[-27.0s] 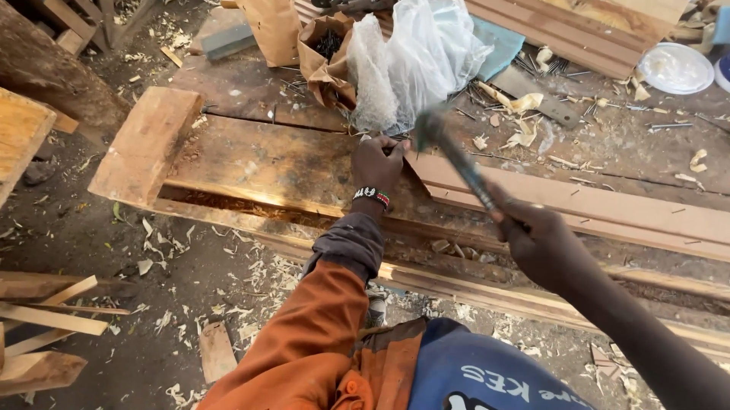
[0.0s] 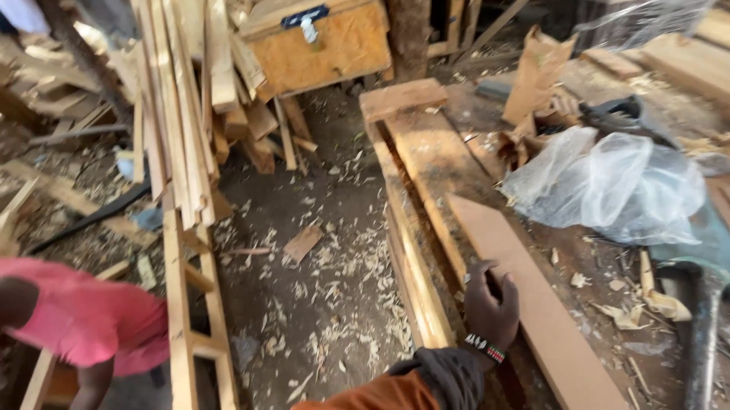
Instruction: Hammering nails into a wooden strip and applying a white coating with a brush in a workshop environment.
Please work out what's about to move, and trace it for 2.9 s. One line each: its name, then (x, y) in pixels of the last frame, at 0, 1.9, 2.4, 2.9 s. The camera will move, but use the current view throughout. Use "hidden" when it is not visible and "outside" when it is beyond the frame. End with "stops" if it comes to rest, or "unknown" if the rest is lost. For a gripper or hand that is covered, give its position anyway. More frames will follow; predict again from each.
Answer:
mitred wooden strip: (542, 313) hidden hidden outside

